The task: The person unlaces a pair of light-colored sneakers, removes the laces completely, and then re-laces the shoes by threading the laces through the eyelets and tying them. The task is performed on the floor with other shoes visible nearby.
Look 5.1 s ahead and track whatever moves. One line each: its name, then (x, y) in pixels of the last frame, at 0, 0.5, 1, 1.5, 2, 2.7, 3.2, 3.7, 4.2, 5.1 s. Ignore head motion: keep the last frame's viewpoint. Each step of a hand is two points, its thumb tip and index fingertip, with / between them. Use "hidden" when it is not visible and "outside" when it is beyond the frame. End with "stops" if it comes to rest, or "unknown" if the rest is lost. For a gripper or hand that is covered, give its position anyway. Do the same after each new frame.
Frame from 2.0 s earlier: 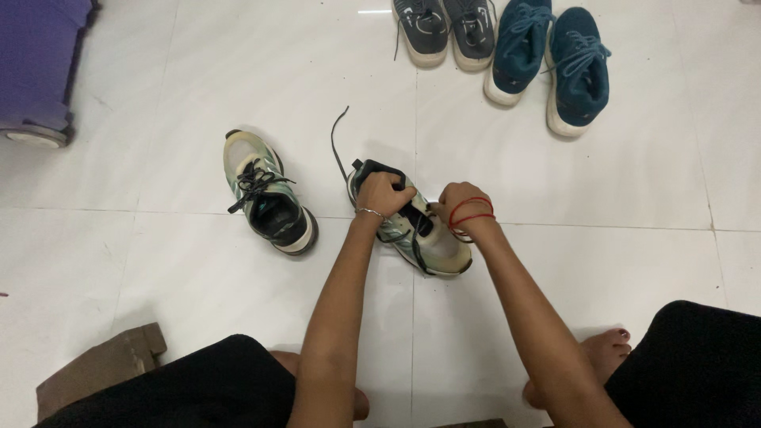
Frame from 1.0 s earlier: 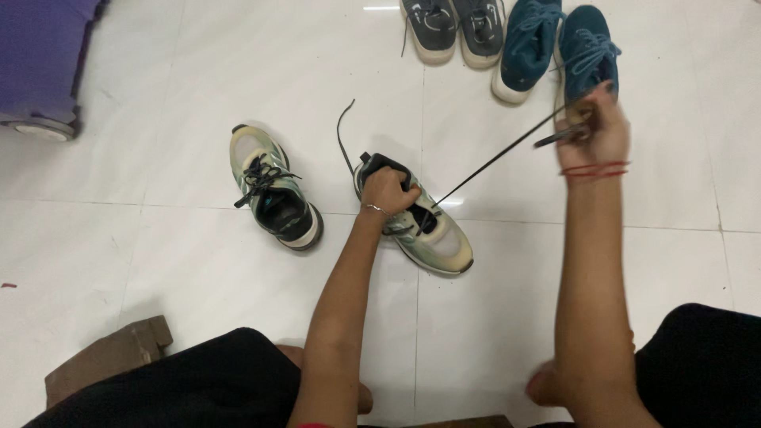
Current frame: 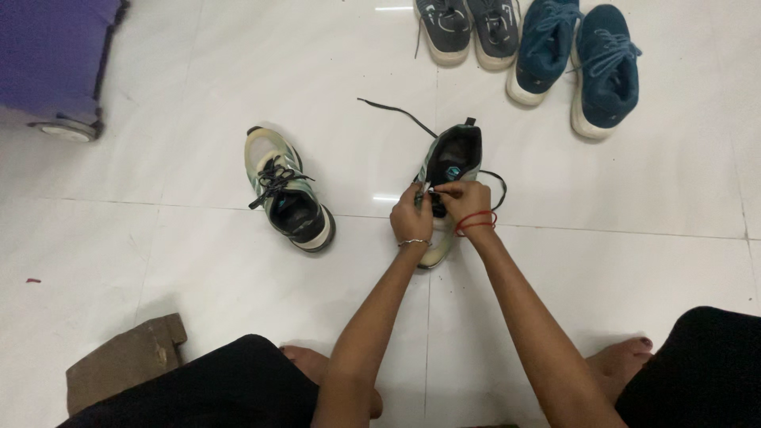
green and cream sneaker: (442, 190) (443, 193) (445, 192) (446, 193) (446, 195) (445, 194) (444, 189) (444, 193) (423, 187) (435, 183)
black shoelace: (440, 193) (436, 195) (437, 192) (440, 193) (441, 195) (440, 192) (425, 183) (424, 194) (386, 183) (449, 184)
left hand: (427, 191)/(419, 183) (422, 195)/(420, 184) (430, 201)/(425, 181) (435, 204)/(428, 183) (436, 205)/(428, 184) (424, 188)/(428, 184) (369, 143)/(373, 139) (412, 186)/(409, 193) (216, 133)/(238, 148) (439, 190)/(442, 171)
right hand: (443, 191)/(439, 185) (436, 192)/(438, 188) (441, 191)/(439, 186) (444, 187)/(443, 181) (445, 191)/(449, 181) (447, 192)/(447, 167) (401, 248)/(415, 237) (402, 248)/(414, 236) (445, 241)/(444, 240) (460, 189)/(453, 195)

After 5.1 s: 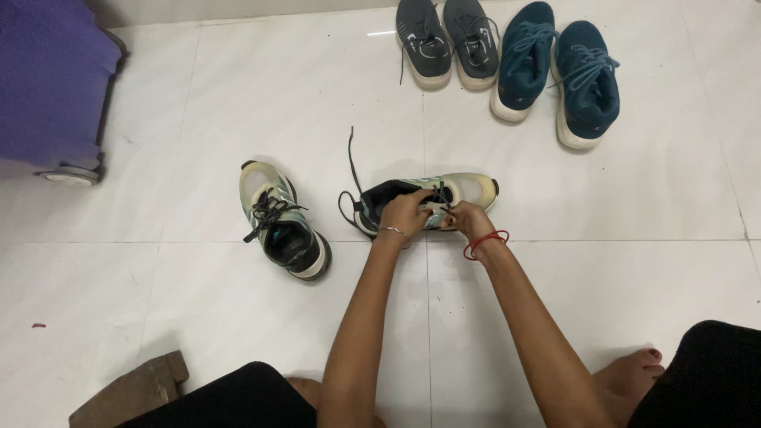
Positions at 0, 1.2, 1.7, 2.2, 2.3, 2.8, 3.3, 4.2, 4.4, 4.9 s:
green and cream sneaker: (426, 204) (434, 219) (426, 223) (434, 226) (435, 228) (433, 229) (432, 232) stops
black shoelace: (440, 204) (440, 228) (473, 228) (444, 219) (443, 221) (436, 220) (432, 222) (437, 218) (440, 215) (436, 220)
left hand: (429, 211)/(431, 193) (440, 207)/(450, 198) (484, 237)/(487, 245) (426, 202)/(426, 201) (426, 202)/(426, 201) (425, 203)/(426, 202) (425, 204)/(427, 203) (425, 205)/(426, 207) (424, 206)/(426, 207) (420, 209)/(414, 234)
right hand: (451, 208)/(445, 215) (446, 222)/(438, 221) (474, 199)/(469, 196) (442, 217)/(442, 219) (440, 217)/(441, 218) (433, 212)/(440, 221) (432, 212)/(439, 215) (437, 214)/(438, 213) (439, 215)/(445, 206) (432, 217)/(433, 214)

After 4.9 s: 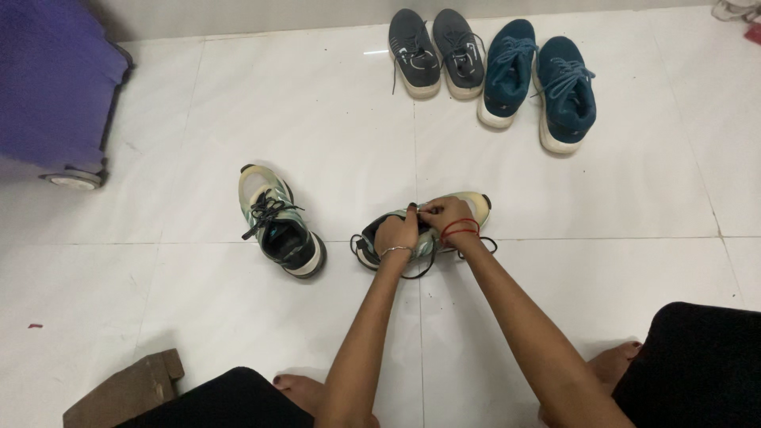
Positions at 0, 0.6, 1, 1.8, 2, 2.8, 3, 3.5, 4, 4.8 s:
green and cream sneaker: (423, 231) (422, 232) (423, 231) (430, 228) (437, 214) (428, 211) (420, 217) stops
black shoelace: (426, 216) (429, 218) (430, 226) (444, 210) (449, 210) (438, 214) (421, 226) stops
left hand: (410, 204)/(404, 229) (407, 201)/(396, 221) (416, 194)/(404, 215) (425, 222)/(425, 208) (422, 214)/(433, 212) (424, 201)/(409, 207) (411, 200)/(407, 201) (400, 205)/(406, 206) (408, 217)/(406, 204) (409, 212)/(405, 208)
right hand: (421, 213)/(423, 211) (487, 158)/(486, 154) (436, 217)/(442, 215) (500, 168)/(500, 170) (475, 195)/(462, 195) (431, 217)/(431, 214) (424, 223)/(423, 222) (422, 207)/(422, 204) (422, 206)/(422, 203) (425, 214)/(417, 209)

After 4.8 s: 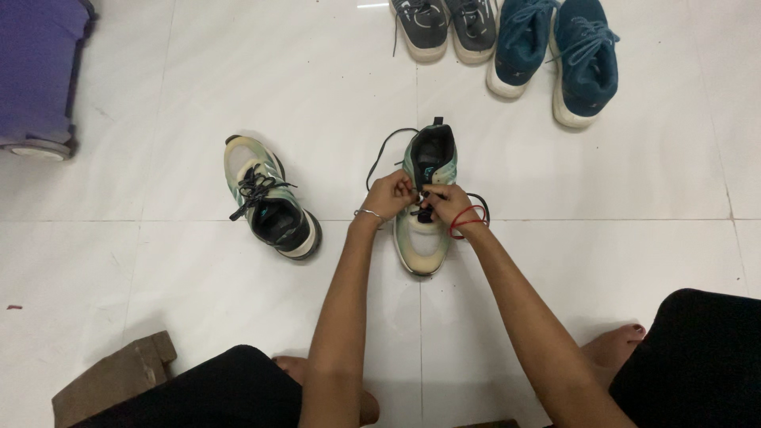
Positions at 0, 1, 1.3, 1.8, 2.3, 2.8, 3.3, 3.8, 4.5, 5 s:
green and cream sneaker: (426, 200) (420, 191) (423, 195) (402, 187) (405, 191) (405, 186) (424, 181) (384, 174) (411, 187) (420, 201)
black shoelace: (423, 204) (404, 185) (414, 199) (385, 186) (407, 186) (408, 195) (437, 190) (480, 144) (416, 182) (419, 188)
left hand: (412, 194)/(407, 190) (279, 139)/(286, 143) (401, 191)/(388, 207) (309, 172)/(306, 170) (391, 202)/(395, 185) (396, 200)/(401, 176) (415, 188)/(412, 167) (367, 174)/(359, 148) (394, 178)/(396, 170) (400, 178)/(399, 175)
right hand: (428, 195)/(419, 189) (399, 251)/(404, 235) (400, 253)/(405, 236) (424, 240)/(416, 233) (417, 215)/(438, 221) (414, 206)/(417, 210) (456, 183)/(446, 200) (658, 116)/(634, 112) (427, 198)/(423, 191) (429, 192)/(422, 184)

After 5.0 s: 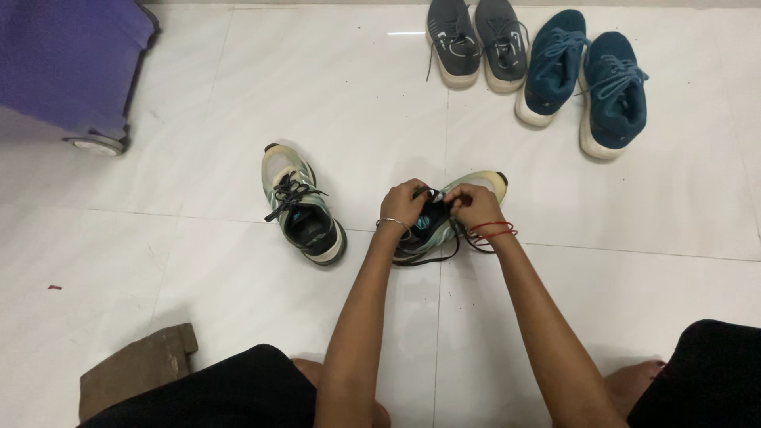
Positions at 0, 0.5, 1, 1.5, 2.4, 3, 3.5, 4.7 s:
green and cream sneaker: (442, 216) (441, 216) (440, 216) (440, 217) (442, 215) (441, 216) (439, 236) (460, 240)
black shoelace: (442, 204) (446, 202) (443, 200) (442, 205) (440, 203) (443, 208) (439, 227) (474, 227)
left hand: (425, 194)/(424, 190) (420, 192)/(425, 187) (417, 191)/(421, 188) (419, 192)/(428, 187) (422, 189)/(426, 186) (428, 200)/(428, 208) (426, 207)/(416, 212) (461, 205)/(451, 195)
right hand: (453, 209)/(446, 201) (447, 197)/(451, 188) (449, 194)/(446, 187) (447, 204)/(449, 203) (436, 200)/(440, 200) (439, 204)/(433, 194) (489, 173)/(486, 177) (542, 201)/(540, 204)

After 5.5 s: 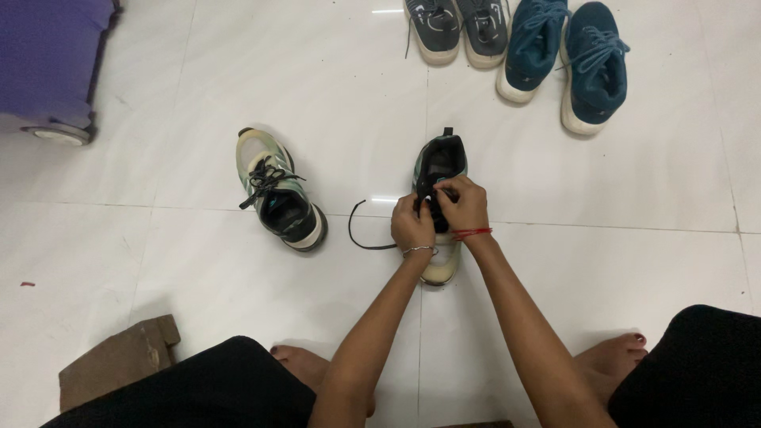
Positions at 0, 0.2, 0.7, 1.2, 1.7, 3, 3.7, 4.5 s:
green and cream sneaker: (439, 209) (439, 209) (439, 209) (437, 209) (432, 204) (430, 200) (421, 197) (419, 198)
black shoelace: (435, 202) (435, 201) (436, 203) (431, 202) (428, 201) (387, 190) (403, 197) (422, 196)
left hand: (424, 201)/(420, 195) (423, 201)/(418, 191) (428, 206)/(422, 191) (417, 191)/(417, 186) (404, 189)/(404, 184) (256, 172)/(265, 173) (379, 188)/(374, 190) (414, 196)/(399, 164)
right hand: (439, 191)/(437, 185) (441, 190)/(438, 185) (436, 190)/(435, 185) (435, 196)/(430, 180) (405, 242)/(414, 245) (407, 241)/(419, 244) (410, 242)/(422, 243) (429, 208)/(437, 206)

